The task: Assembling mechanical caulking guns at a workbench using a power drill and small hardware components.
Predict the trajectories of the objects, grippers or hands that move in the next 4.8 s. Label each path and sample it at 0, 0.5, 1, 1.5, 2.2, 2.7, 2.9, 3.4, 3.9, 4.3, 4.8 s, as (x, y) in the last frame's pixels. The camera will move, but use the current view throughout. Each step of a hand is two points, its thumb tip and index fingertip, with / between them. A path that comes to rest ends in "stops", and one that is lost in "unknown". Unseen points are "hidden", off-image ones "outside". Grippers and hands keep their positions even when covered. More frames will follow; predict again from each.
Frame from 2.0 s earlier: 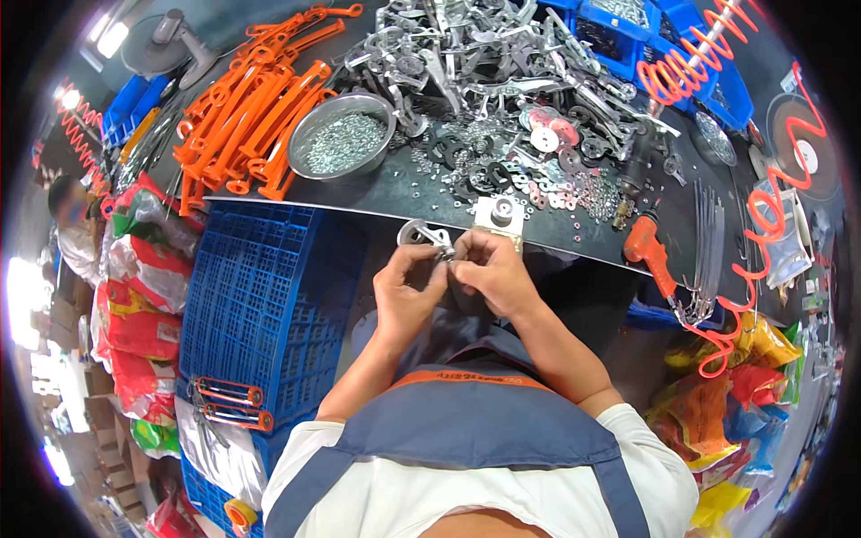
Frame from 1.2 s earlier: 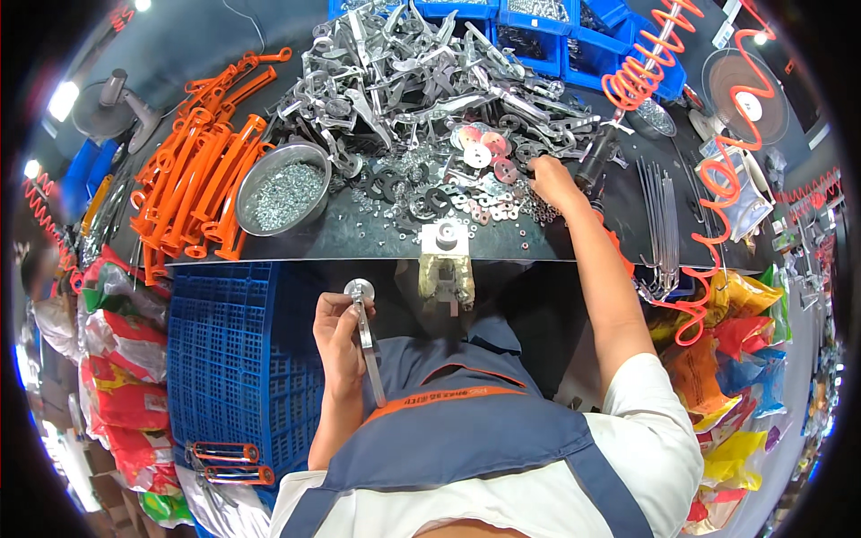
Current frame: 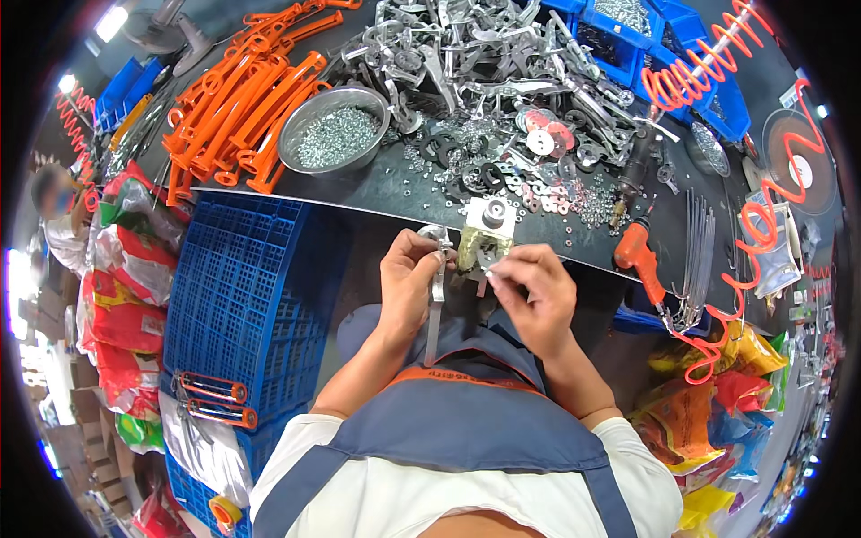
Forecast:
silver caulking gun handle: (436, 276) (442, 290) (387, 263) (436, 275) (383, 249) (465, 240) (470, 287) (489, 279) (452, 276) (460, 266) (466, 270)
steel plunger rod: hidden hidden hidden (623, 332) (473, 272) hidden hidden hidden (532, 318) (533, 312) (538, 314)
small metal release plate: (490, 272) (453, 256) hidden hidden hidden hidden hidden hidden hidden hidden hidden
left hand: (440, 253)/(436, 248) (446, 263)/(444, 250) (383, 247)/(395, 214) (443, 261)/(434, 221) (403, 257)/(386, 219) (458, 306)/(484, 270) (415, 327)/(426, 290) (411, 290)/(414, 252) (477, 293)/(497, 267) (489, 271)/(489, 245) (492, 285)/(498, 266)
right hand: (493, 277)/(497, 266) (459, 292)/(458, 280) (692, 288)/(695, 287) (657, 301)/(644, 294) (558, 320)/(525, 292) (478, 271)/(486, 255) (497, 291)/(507, 286) (533, 304)/(521, 288) (570, 196)/(566, 182) (544, 248)/(545, 235) (529, 284)/(518, 269)

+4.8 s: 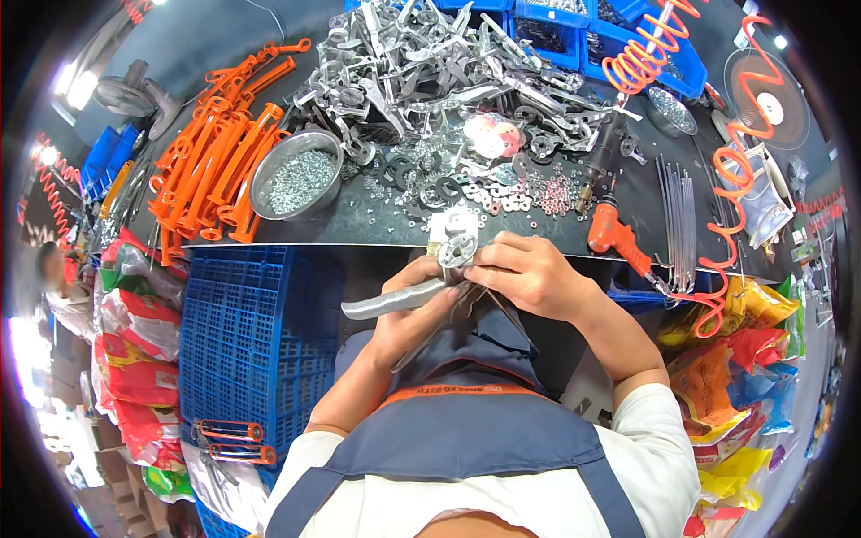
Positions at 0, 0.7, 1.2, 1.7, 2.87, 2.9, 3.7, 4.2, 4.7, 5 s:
silver caulking gun handle: (428, 282) (446, 325) (437, 322) (440, 318) (462, 313) (463, 313) (442, 314) (393, 337) (397, 323) (404, 325)
steel plunger rod: (506, 312) (501, 326) (498, 335) (502, 333) (522, 333) (523, 333) (489, 337) (466, 340) stops
small silver plunger disc: hidden hidden hidden (441, 198) (423, 203) stops
left hand: (456, 292)/(458, 273) (476, 324)/(474, 316) (467, 323)/(465, 320) (467, 319)/(467, 317) (492, 310)/(491, 297) (493, 309)/(492, 295) (460, 304)/(470, 263) (401, 337)/(398, 298) (403, 320)/(401, 282) (409, 316)/(412, 280)
right hand: (492, 285)/(476, 273) (492, 316)/(486, 303) (445, 195)/(442, 176) (448, 192)/(451, 183) (480, 264)/(472, 250) (480, 266)/(473, 252) (525, 256)/(509, 254) (470, 210)/(451, 196) (474, 223)/(462, 215) (473, 221)/(454, 209)

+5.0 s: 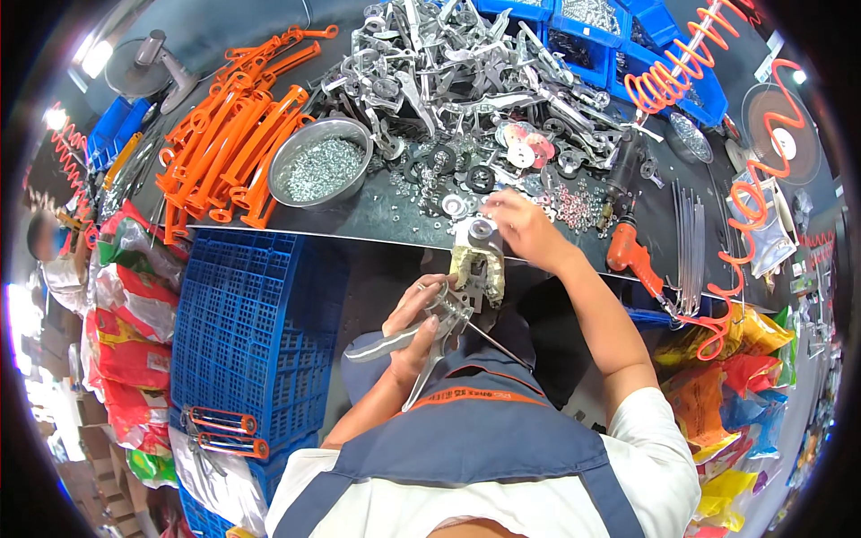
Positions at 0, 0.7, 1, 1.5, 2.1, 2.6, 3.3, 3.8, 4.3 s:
silver caulking gun handle: (428, 328) (450, 333) (447, 327) (449, 324) (459, 324) (481, 323) (532, 365) (372, 305) (464, 312)
steel plunger rod: (495, 344) (503, 342) (500, 339) (502, 340) (511, 342) (536, 342) (590, 359) (495, 315) hidden
small silver plunger disc: (453, 204) (442, 202) (457, 192) (455, 174) (479, 234) hidden hidden hidden hidden
left hand: (434, 319)/(439, 282) (467, 326)/(482, 291) (462, 320)/(473, 285) (461, 316)/(471, 282) (474, 313)/(488, 282) (504, 316)/(523, 284) (542, 362)/(565, 333) (340, 310)/(341, 236) (488, 302)/(489, 267)
right hand: (498, 228)/(480, 214) (464, 214)/(454, 204) (465, 197)/(463, 192) (454, 179)/(456, 169) (484, 240)/(490, 228) (537, 247)/(522, 249) (551, 192)/(558, 184) (564, 173)/(565, 171) (555, 193)/(548, 197)

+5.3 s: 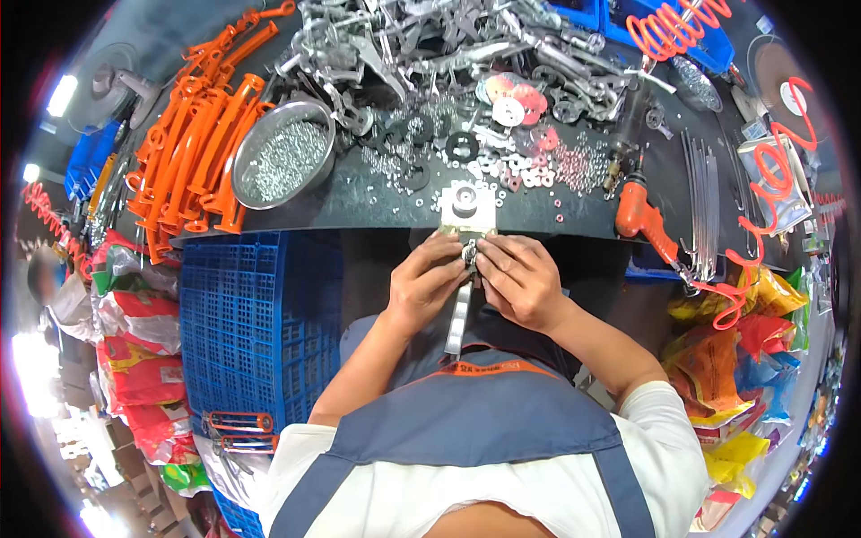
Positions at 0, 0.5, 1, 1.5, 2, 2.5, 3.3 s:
orange caulking gun barrel frame: hidden hidden (169, 93) (508, 171) (400, 176) (435, 175) (450, 164)
round silver retaining plate: hidden hidden (551, 183) (463, 239) (521, 235) (469, 248) (467, 252)
left hand: (465, 274)/(463, 265) (342, 218)/(339, 203) (175, 128)/(186, 129) (478, 311)/(483, 246) (461, 261)/(456, 208) (466, 277)/(446, 224) (463, 274)/(464, 240)
right hand: (491, 274)/(486, 260) (538, 141)/(543, 128) (552, 184)/(547, 173) (466, 242)/(453, 230) (536, 236)/(526, 211) (490, 271)/(486, 264) (490, 276)/(483, 265)

